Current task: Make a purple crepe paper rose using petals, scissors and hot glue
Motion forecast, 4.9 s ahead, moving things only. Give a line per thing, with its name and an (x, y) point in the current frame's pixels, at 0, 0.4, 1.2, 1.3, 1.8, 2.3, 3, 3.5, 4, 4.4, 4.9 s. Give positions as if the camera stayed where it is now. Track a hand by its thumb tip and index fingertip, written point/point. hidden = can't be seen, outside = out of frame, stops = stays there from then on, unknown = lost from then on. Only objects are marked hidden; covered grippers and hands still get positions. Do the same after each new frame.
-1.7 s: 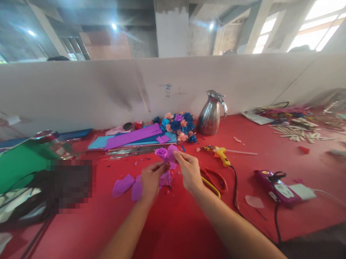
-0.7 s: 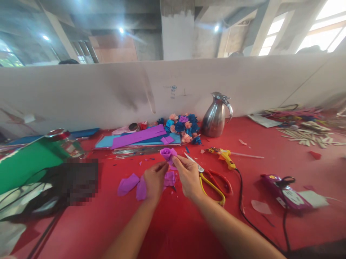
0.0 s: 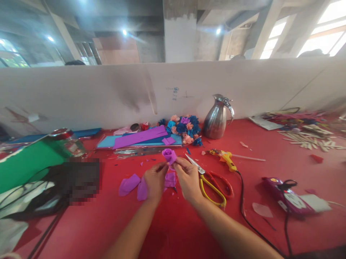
right hand: (174, 163)/(168, 159) (171, 164)/(171, 160) (169, 164)/(165, 162) (169, 165)/(165, 162) (169, 164)/(165, 162) (170, 164)/(167, 164) (169, 168)/(165, 172) (167, 169)/(166, 176) (167, 168)/(164, 173) (171, 164)/(172, 164) (174, 165)/(174, 166)

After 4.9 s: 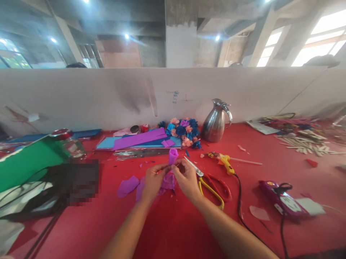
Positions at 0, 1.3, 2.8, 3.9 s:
purple crepe paper rose: (173, 156) (165, 156) (169, 155) (182, 153)
thin silver twist tie: hidden (171, 165) hidden (163, 162)
left hand: (172, 167)/(174, 164) (170, 168)/(170, 167) (168, 167)/(168, 167) (167, 166)/(167, 170)

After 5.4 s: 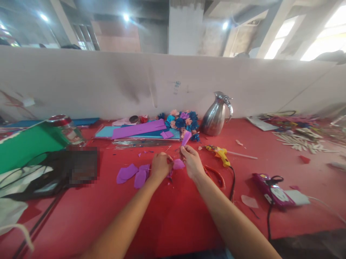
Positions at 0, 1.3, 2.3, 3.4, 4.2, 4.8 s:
purple crepe paper rose: (186, 137) (171, 147) (158, 169) (159, 170) (159, 172) (158, 173)
left hand: (173, 162)/(173, 163) (124, 172)/(130, 169) (128, 171)/(134, 170) (127, 170)/(130, 171) (139, 183)/(143, 177) (139, 181)/(144, 176)
right hand: (180, 147)/(181, 151) (170, 157)/(171, 162) (166, 174)/(165, 173) (166, 173)/(165, 172) (168, 174)/(166, 174) (168, 176)/(164, 173)

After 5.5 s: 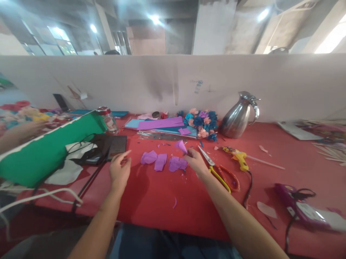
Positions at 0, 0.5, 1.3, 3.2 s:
purple crepe paper rose: (181, 147) (180, 144) (208, 178) (203, 153)
yellow hot glue gun: (240, 157) (240, 157) (240, 157) (248, 148)
left hand: (130, 158)/(130, 151) (141, 173)/(143, 160) (205, 184)/(209, 188) (194, 161)/(194, 160)
right hand: (186, 157)/(184, 155) (185, 159)/(181, 157) (208, 199)/(206, 198) (234, 156)/(238, 153)

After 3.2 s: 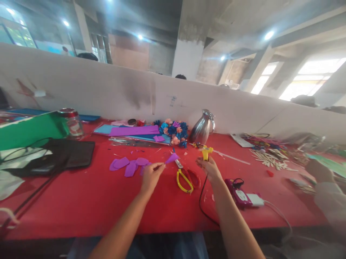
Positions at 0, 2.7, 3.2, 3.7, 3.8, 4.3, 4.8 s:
purple crepe paper rose: (172, 158) (168, 158) (167, 157) (166, 148) (167, 145) (166, 144) (169, 148)
yellow hot glue gun: (206, 153) (181, 170) (182, 169) (206, 157) (202, 156) (205, 158) (205, 158)
left hand: (164, 165)/(165, 165) (158, 165)/(160, 164) (157, 164)/(160, 163) (160, 156)/(159, 155) (161, 153)/(160, 152) (161, 152)/(161, 152) (161, 155)/(163, 154)
right hand: (197, 159)/(200, 157) (178, 176)/(177, 172) (180, 174)/(181, 175) (204, 157)/(204, 158) (198, 154)/(198, 153) (164, 152)/(164, 151) (164, 153)/(164, 154)

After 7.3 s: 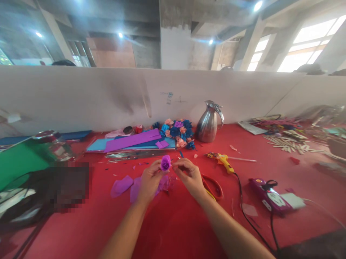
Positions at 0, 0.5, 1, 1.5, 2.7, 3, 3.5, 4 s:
purple crepe paper rose: (165, 163) (172, 164) (175, 166) (175, 166) (174, 167) (175, 169) (175, 169) (174, 172)
left hand: (168, 169)/(168, 163) (169, 169)/(171, 168) (167, 169)/(170, 167) (167, 168)/(170, 167) (166, 169)/(169, 166) (167, 168)/(170, 166) (167, 168)/(171, 168) (171, 171)/(173, 170)
right hand: (174, 167)/(172, 167) (181, 163)/(179, 160) (181, 163)/(178, 162) (182, 162)/(177, 162) (180, 165)/(177, 162) (179, 166)/(176, 162) (178, 167)/(174, 166) (179, 163)/(176, 166)

